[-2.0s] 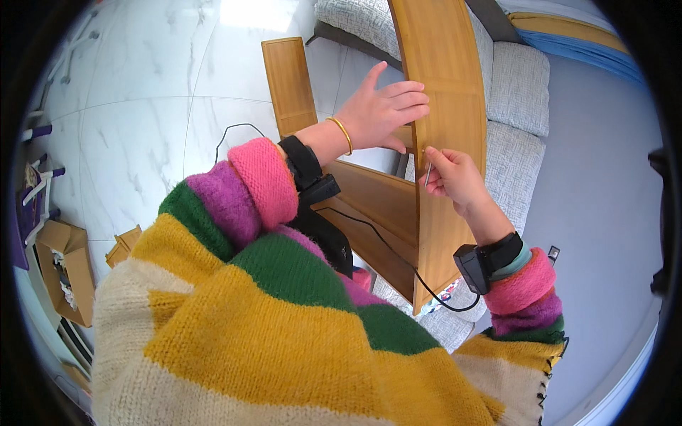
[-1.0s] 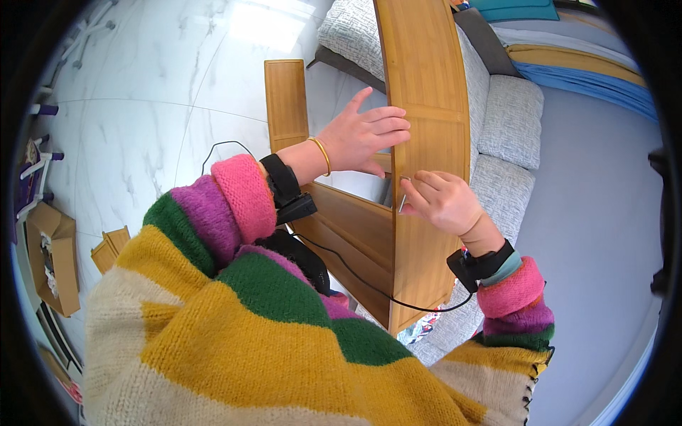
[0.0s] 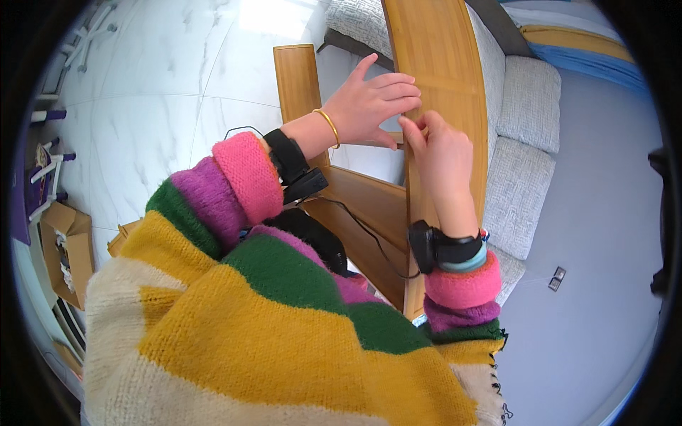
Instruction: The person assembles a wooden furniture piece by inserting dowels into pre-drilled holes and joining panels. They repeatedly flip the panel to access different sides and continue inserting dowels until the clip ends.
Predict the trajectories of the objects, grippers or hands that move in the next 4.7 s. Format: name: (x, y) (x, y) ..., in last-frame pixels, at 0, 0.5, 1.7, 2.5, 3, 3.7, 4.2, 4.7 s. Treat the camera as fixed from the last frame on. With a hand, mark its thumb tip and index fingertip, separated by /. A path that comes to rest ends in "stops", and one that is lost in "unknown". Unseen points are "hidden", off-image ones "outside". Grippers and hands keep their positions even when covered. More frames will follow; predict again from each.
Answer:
wooden shelf frame: (416, 170) (405, 170) (406, 142) (406, 142) (406, 142) (341, 186) (310, 191) (316, 189)
left hand: (392, 143)/(416, 104) (393, 144)/(415, 107) (371, 133)/(410, 119) (226, 147)/(248, 130) (267, 137)/(276, 126) (309, 145)/(309, 140) (299, 153)/(296, 148) (282, 165)/(281, 160)
right hand: (400, 124)/(420, 135) (417, 113)/(427, 132) (451, 168)/(443, 172) (333, 293)/(325, 287) (298, 242)/(298, 245) (331, 233)/(335, 235) (334, 249)/(338, 252) (327, 253)/(332, 252)

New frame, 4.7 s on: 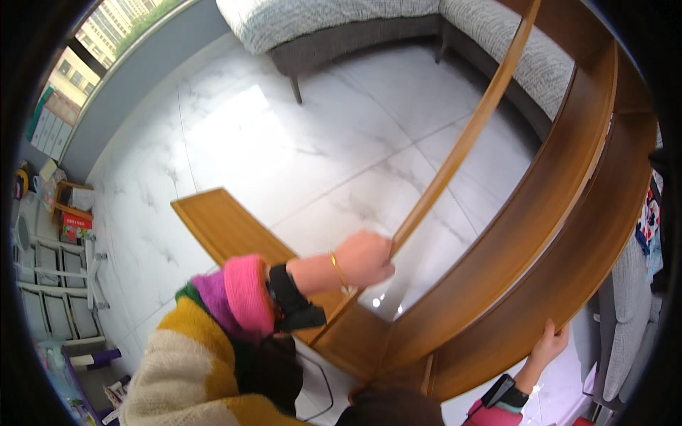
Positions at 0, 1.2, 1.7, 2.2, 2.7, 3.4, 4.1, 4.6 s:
left hand: (385, 265)/(376, 259) (395, 410)/(381, 401) (410, 412)/(397, 406) (451, 408)/(427, 407) (521, 295)/(505, 296) (590, 244)/(568, 242) unknown
right hand: (551, 319)/(557, 310) (527, 400)/(529, 389) (538, 408)/(538, 399) (549, 407)/(543, 406) unknown

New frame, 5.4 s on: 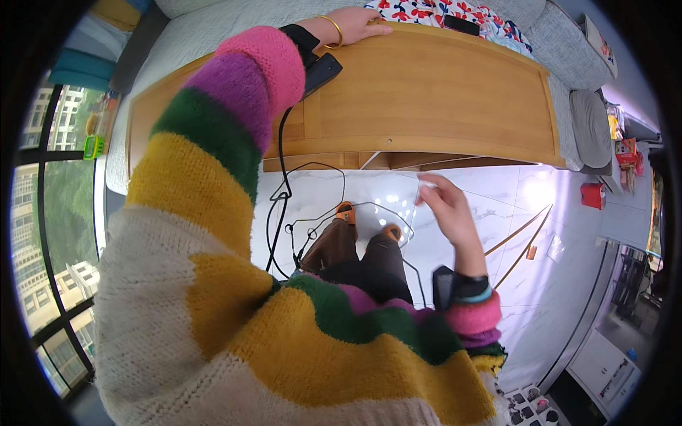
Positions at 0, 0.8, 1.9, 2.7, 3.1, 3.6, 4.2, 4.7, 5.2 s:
wooden shelf frame: (373, 106) (363, 216) (333, 179) (327, 167) (344, 168) (329, 109) (322, 214) stops
metal Allen key: hidden hidden hidden (348, 228) hidden hidden hidden hidden (443, 287)
left hand: (390, 35)/(376, 26) (328, 150)/(347, 124) (321, 89)/(324, 71) (325, 79)/(317, 85) (330, 70)/(323, 79) (294, 24)/(297, 18) (489, 260)/(489, 257) (454, 279)/(455, 278) (449, 283)/(450, 282)
right hand: (419, 195)/(419, 184) (358, 278)/(359, 284) (344, 232)/(344, 212) (343, 227)/(342, 212) (344, 217)/(343, 195) (357, 191)/(358, 174) (467, 303)/(462, 301) (440, 288)/(439, 287) (446, 285)/(448, 286)

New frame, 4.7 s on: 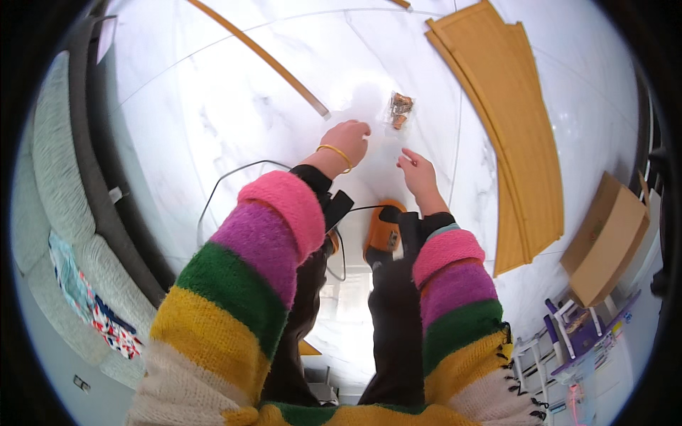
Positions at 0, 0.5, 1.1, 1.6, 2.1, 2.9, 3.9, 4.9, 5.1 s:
wooden shelf frame: (309, 347) (309, 347) (309, 347) (309, 347) (309, 347) (218, 343) (247, 336) stops
left hand: (362, 143)/(364, 135) (386, 123)/(384, 121) (393, 122)/(389, 120) (316, 255)/(321, 241) outside outside outside stops
right hand: (398, 158)/(400, 150) (392, 136)/(393, 126) (401, 121)/(405, 122) (421, 184)/(422, 177) unknown

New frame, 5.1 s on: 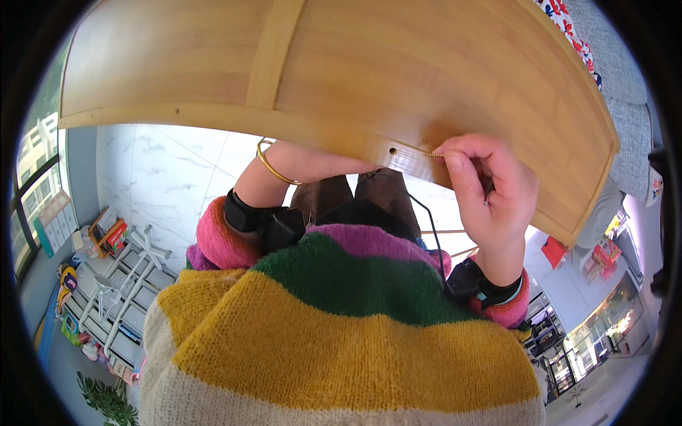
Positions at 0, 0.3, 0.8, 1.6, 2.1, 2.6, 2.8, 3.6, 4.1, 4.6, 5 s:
wooden shelf frame: (352, 85) (353, 78) (363, 74) (389, 58) (399, 41) (400, 23) (398, 25) (393, 23) (399, 22) stops
metal Allen key: hidden hidden hidden (452, 167) (486, 141) (515, 131) (500, 120) (435, 122) (431, 117) (423, 118) (428, 114)
brass screw: (435, 155) (414, 150) hidden hidden (404, 136) (404, 136) (404, 136) (404, 136) (406, 134) (399, 136) (404, 132)
left hand: (373, 166)/(382, 131) (375, 162)/(385, 125) (381, 162)/(394, 126) (389, 154)/(410, 150) (400, 111)/(412, 130) (397, 98)/(415, 116) (399, 95)/(414, 112) (395, 97)/(411, 126) (401, 97)/(417, 119) stops
right hand: (439, 150)/(452, 149) (425, 146)/(440, 144) (412, 156)/(420, 156) (406, 149)/(419, 143) (496, 142)/(482, 121) (480, 127)/(461, 104) (474, 117)/(457, 90) (439, 122)/(436, 106) (436, 119)/(436, 111) (430, 123)/(430, 111) (435, 120)/(431, 111)

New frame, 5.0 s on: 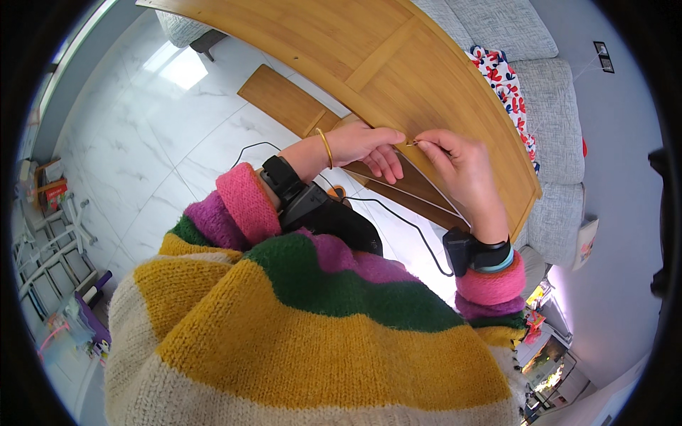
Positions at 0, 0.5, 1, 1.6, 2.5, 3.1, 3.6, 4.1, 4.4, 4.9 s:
wooden shelf frame: (386, 96) (385, 96) (386, 98) (387, 97) (394, 107) (395, 110) (396, 108) stops
metal Allen key: (421, 142) (419, 143) (420, 142) (422, 142) (423, 145) (432, 169) (429, 175) (415, 118) (425, 125) (426, 153)
left hand: (400, 133)/(403, 152) (400, 134)/(403, 152) (400, 134)/(403, 149) (392, 132)/(393, 146) (411, 147)/(404, 147) (410, 145)/(403, 146) (407, 145)/(402, 146) (404, 155)/(393, 129) (396, 154)/(388, 131) (393, 155)/(391, 132)
right hand: (425, 146)/(423, 141) (424, 145)/(422, 139) (425, 146)/(424, 140) (425, 144)/(426, 140) (424, 148)/(432, 149) (445, 161)/(432, 142) (442, 170)/(429, 155) (411, 129)/(411, 121) (427, 130)/(421, 116) (423, 175)/(431, 171)

